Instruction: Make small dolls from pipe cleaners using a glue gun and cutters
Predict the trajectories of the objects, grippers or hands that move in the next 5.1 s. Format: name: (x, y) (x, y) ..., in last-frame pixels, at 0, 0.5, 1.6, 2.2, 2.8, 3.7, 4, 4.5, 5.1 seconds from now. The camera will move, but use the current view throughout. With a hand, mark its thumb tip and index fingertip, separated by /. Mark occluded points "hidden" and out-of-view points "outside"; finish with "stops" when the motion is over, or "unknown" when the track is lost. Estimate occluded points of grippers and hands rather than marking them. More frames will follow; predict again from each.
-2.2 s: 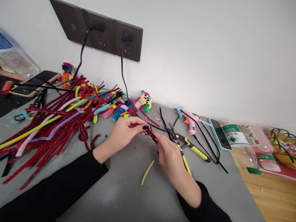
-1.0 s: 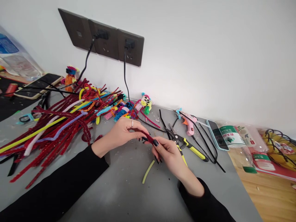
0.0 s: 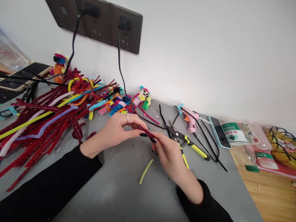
left hand: (147, 130)/(147, 131) (144, 130)/(145, 132) (144, 128)/(145, 132) (143, 131)/(145, 134) (142, 125)/(144, 131) (145, 129)/(149, 134) (144, 129)/(147, 134) (145, 131)/(147, 133) (145, 133)/(149, 134)
right hand: (154, 139)/(144, 137) (154, 138)/(145, 135) (152, 138)/(145, 135) (153, 139)/(146, 137) (154, 136)/(147, 136) (153, 138)/(146, 136) (153, 139)/(146, 137) (155, 137)/(147, 135) (156, 138)/(150, 135)

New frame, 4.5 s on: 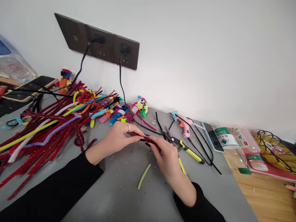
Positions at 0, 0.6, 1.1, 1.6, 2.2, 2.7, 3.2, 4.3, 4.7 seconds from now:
dark red glitter pipe cleaner: (148, 139) (146, 140) (147, 137) (146, 137) (144, 139) (145, 134) (146, 134) (140, 139) (145, 140)
long black pipe cleaner: (200, 140) (200, 140) (200, 140) (200, 140) (200, 140) (195, 133) (220, 132) (44, 120) (56, 115)
left hand: (142, 136)/(145, 138) (143, 138)/(146, 139) (140, 134)/(142, 135) (140, 130)/(141, 127) (140, 131)/(139, 134) (141, 130)/(141, 132) (139, 131)/(140, 133) (141, 136)/(144, 135) (140, 136)/(142, 137)
right hand: (152, 142)/(145, 139) (153, 142)/(148, 140) (154, 140)/(151, 139) (156, 138)/(153, 139) (154, 139)/(152, 141) (191, 129)/(193, 132) (217, 129)/(214, 128) (98, 102)/(94, 102) (179, 125)/(188, 125)

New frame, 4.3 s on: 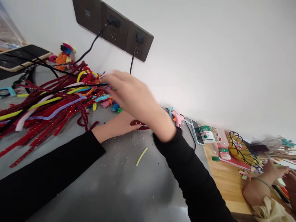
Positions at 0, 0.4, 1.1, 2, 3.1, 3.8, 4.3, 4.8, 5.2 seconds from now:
dark red glitter pipe cleaner: (140, 126) (144, 128) (138, 123) (147, 127) (145, 124) (137, 124) (136, 124) (137, 124) (139, 123)
pink glue gun: (178, 118) (177, 118) (175, 113) (171, 120) (168, 120) (165, 120) (164, 121) (161, 120) (161, 120)
left hand: (141, 124)/(143, 123) (140, 123)/(141, 125) (136, 119)/(135, 119) (142, 123)/(142, 125) (140, 121)/(141, 122) (135, 120)/(136, 121) stops
right hand: (110, 86)/(105, 85) (172, 119)/(180, 120) (171, 120)/(177, 116) (162, 124)/(163, 118) (159, 125)/(162, 117) (159, 127)/(165, 120) (161, 128)/(166, 119) (159, 127)/(164, 124) (159, 126)/(165, 125)

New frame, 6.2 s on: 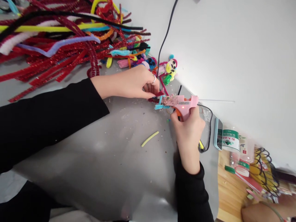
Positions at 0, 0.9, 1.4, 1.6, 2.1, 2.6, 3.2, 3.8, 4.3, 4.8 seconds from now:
right hand: (175, 113)/(184, 114) (175, 114)/(184, 117) (175, 114)/(183, 118) (176, 115)/(184, 118) (175, 114)/(185, 119) (179, 116)/(186, 120) (179, 116)/(187, 121) (180, 116)/(188, 121) (177, 117)/(185, 120) (179, 116)/(187, 121)

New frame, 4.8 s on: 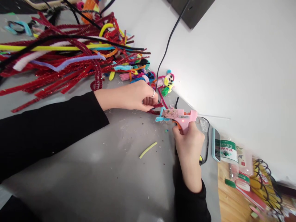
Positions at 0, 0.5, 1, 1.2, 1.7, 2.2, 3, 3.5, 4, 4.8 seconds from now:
dark red glitter pipe cleaner: (154, 111) (154, 112) (154, 112) (155, 112) (155, 112) (155, 113) (155, 112) (155, 112) (156, 114) (164, 114)
pink glue gun: (182, 117) (184, 118) (186, 118) (187, 118) (190, 119) (192, 120) (195, 121) (198, 122) (206, 118) (197, 119)
left hand: (151, 107)/(152, 109) (152, 107)/(150, 109) (151, 107)/(151, 109) (151, 107)/(151, 109) (151, 107)/(152, 109) (151, 106)/(151, 108) (151, 107)/(151, 108) (151, 106)/(151, 109) (152, 106)/(153, 108) (160, 107)/(157, 108)
right hand: (177, 127)/(185, 132) (179, 128)/(188, 132) (181, 128)/(189, 133) (182, 129)/(191, 133) (184, 128)/(194, 134) (185, 129)/(194, 132) (188, 131)/(198, 135) (189, 131)/(201, 136) (196, 123)/(206, 125) (203, 120)/(200, 120)

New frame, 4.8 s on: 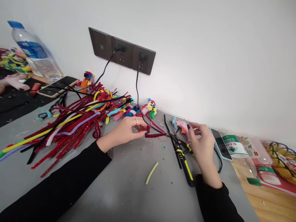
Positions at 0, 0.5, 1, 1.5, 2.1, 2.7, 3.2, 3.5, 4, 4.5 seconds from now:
dark red glitter pipe cleaner: (153, 135) (157, 138) (159, 153) (156, 148) (157, 145) (158, 141) (159, 140) (161, 140) (159, 134) (160, 133)
left hand: (147, 131)/(146, 132) (148, 133)/(149, 131) (155, 142)/(153, 143) (155, 145)/(152, 144) (154, 143)/(153, 140) (155, 139)/(159, 133) (165, 159)/(161, 130) (166, 153)/(162, 131) (162, 143)/(160, 128) (163, 137)/(161, 131)
right hand: (189, 126)/(188, 126) (168, 139)/(161, 134) (158, 157)/(154, 146) (154, 153)/(153, 150) (155, 151)/(153, 148) (159, 146)/(156, 145) (161, 144)/(156, 142) (162, 143)/(156, 139) (163, 141)/(158, 137) (165, 140)/(161, 137)

